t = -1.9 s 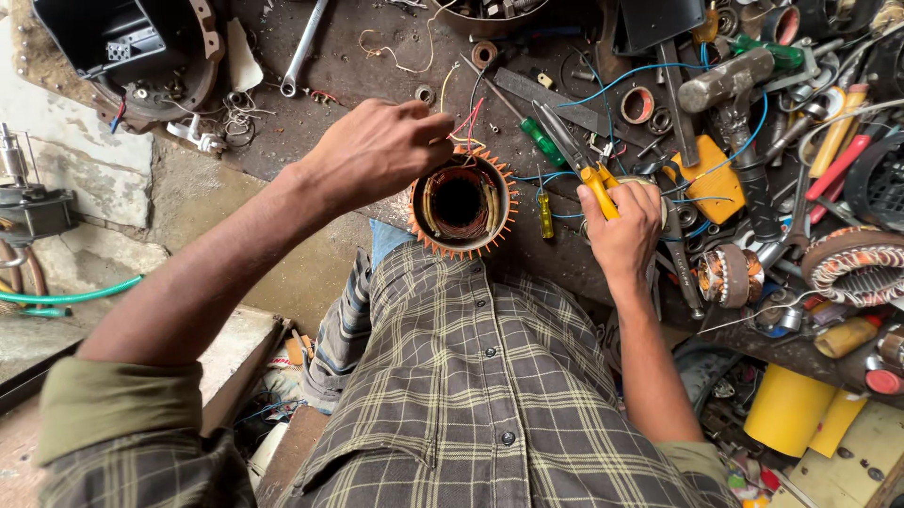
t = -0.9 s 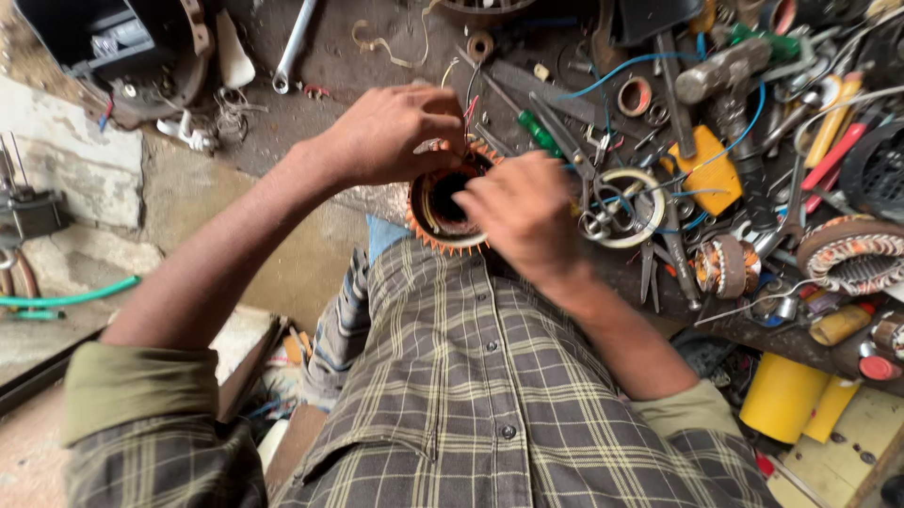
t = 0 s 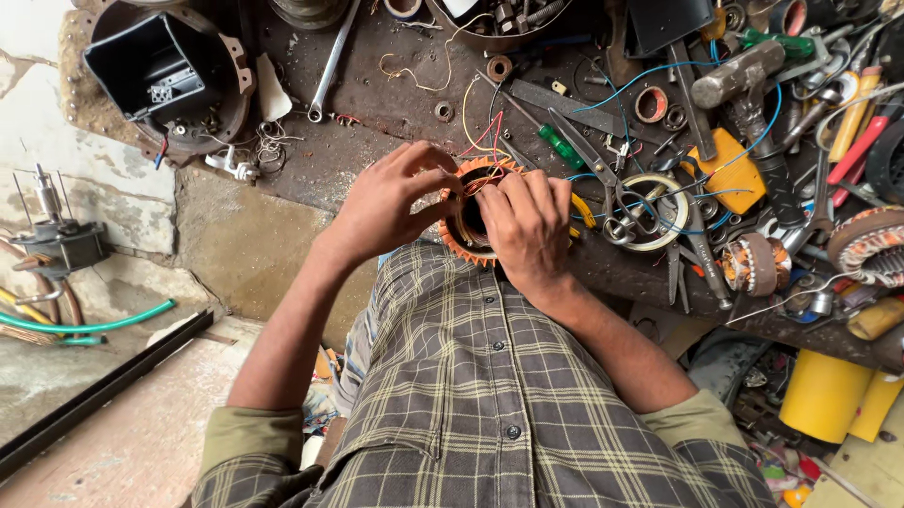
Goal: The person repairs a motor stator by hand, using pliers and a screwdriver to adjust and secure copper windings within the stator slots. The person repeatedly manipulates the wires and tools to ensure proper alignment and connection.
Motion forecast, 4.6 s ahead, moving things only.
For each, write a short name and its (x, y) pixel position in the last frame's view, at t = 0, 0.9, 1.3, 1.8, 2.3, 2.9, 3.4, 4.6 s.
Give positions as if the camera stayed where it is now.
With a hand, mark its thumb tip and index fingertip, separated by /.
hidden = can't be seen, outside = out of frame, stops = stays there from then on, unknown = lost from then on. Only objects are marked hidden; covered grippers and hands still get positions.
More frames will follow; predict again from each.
round motor stator with orange fins and copper windings: (483, 212) (476, 213) (499, 211) (512, 201) (503, 205) (503, 209) (509, 212) (491, 208)
left hand: (457, 214)/(454, 193) (464, 191)/(479, 171) (466, 204)/(469, 178) (480, 204)/(482, 183) (471, 177)/(464, 166) (472, 184)/(478, 167) (488, 177)/(476, 164) (482, 193)/(495, 145)
right hand: (479, 201)/(489, 198) (465, 204)/(481, 196) (480, 218)/(497, 196) (530, 210)/(526, 210) (501, 150)/(514, 136) (509, 189)/(513, 183) (502, 189)/(507, 184) (563, 213)/(567, 202)

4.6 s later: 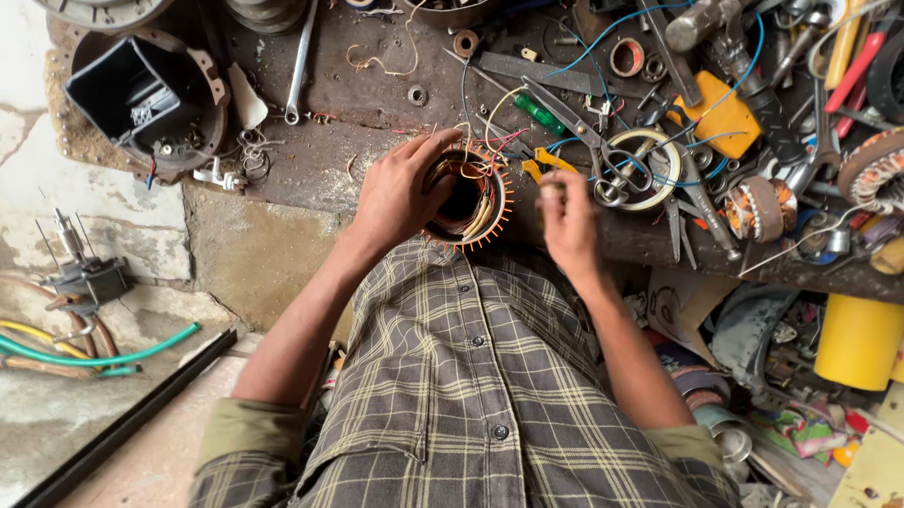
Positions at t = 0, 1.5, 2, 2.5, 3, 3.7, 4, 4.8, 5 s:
small yellow screwdriver: hidden (497, 172) (499, 175) (499, 185) (477, 171) (500, 191) (476, 171) (500, 186) (477, 178)
left hand: (453, 180)/(459, 130) (456, 181)/(439, 142) (447, 191)/(441, 142) (453, 185)/(442, 146) (452, 186)/(441, 141) stops
right hand: (541, 190)/(544, 179) (499, 174)/(475, 169) (495, 181)/(473, 175) (503, 195)/(481, 177) (494, 176)/(474, 169) (497, 195)/(473, 177) (487, 182)/(475, 172) (497, 189)/(473, 179) (493, 188)/(477, 178)

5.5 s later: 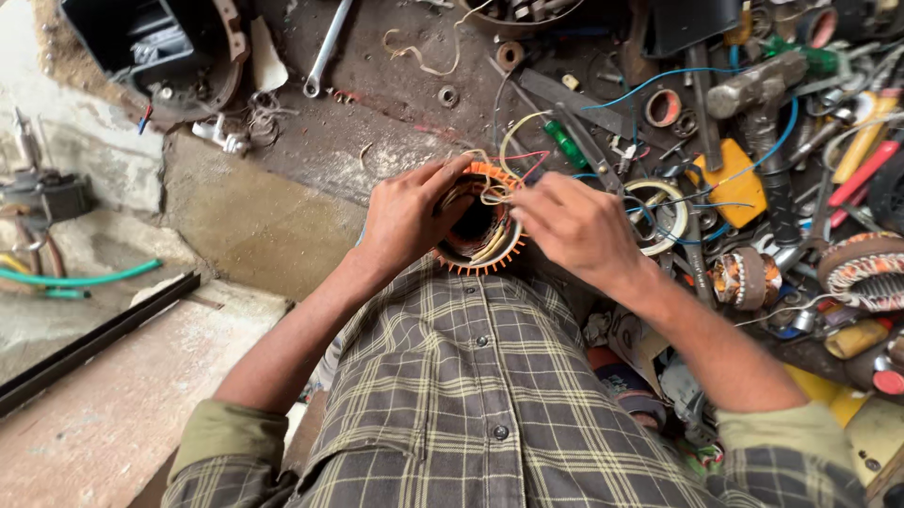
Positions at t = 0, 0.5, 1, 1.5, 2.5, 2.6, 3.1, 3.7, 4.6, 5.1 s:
round motor stator with orange fins and copper windings: (476, 216) (476, 217) (475, 218) (475, 221) (469, 208) (469, 208) (461, 197) (452, 187) stops
small yellow screwdriver: (508, 202) (515, 191) (523, 180) (527, 181) (536, 183) (558, 190) (496, 188) (492, 186) (495, 151) (482, 179)
left hand: (469, 202)/(469, 153) (467, 202)/(466, 153) (466, 203)/(468, 157) (469, 206)/(470, 158) (473, 196)/(473, 152) (469, 197)/(472, 151) (447, 185)/(439, 163) (456, 200)/(450, 171) stops
right hand: (519, 208)/(522, 197) (500, 175)/(507, 165) (490, 181)/(501, 168) (500, 178)/(503, 171) (509, 200)/(513, 147) (528, 201)/(534, 157) (489, 204)/(485, 188) (492, 193)/(477, 177) (481, 168)/(482, 155) (486, 193)/(485, 178)

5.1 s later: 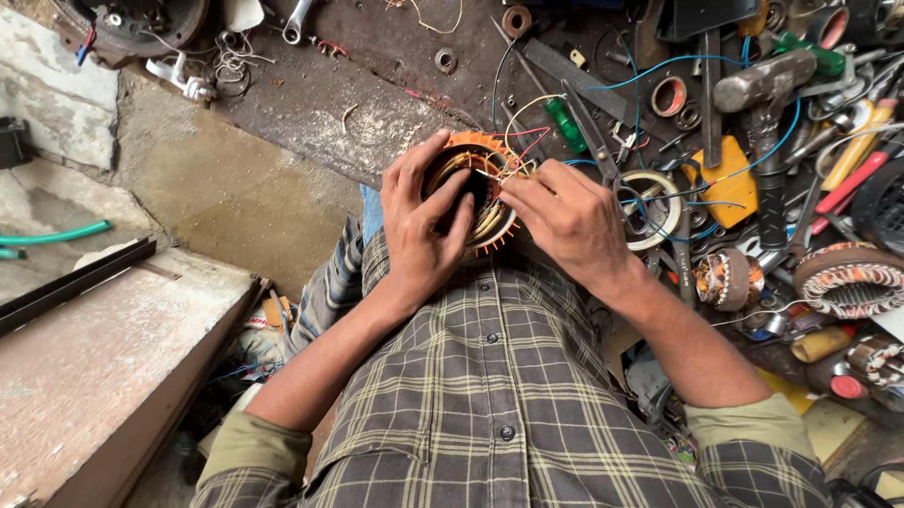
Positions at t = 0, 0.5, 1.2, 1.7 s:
small yellow screwdriver: (506, 183) (522, 178) (508, 156) (507, 156)
right hand: (508, 198)/(509, 182) (498, 186)/(514, 177) (507, 162)/(507, 155) (514, 159)/(515, 151)

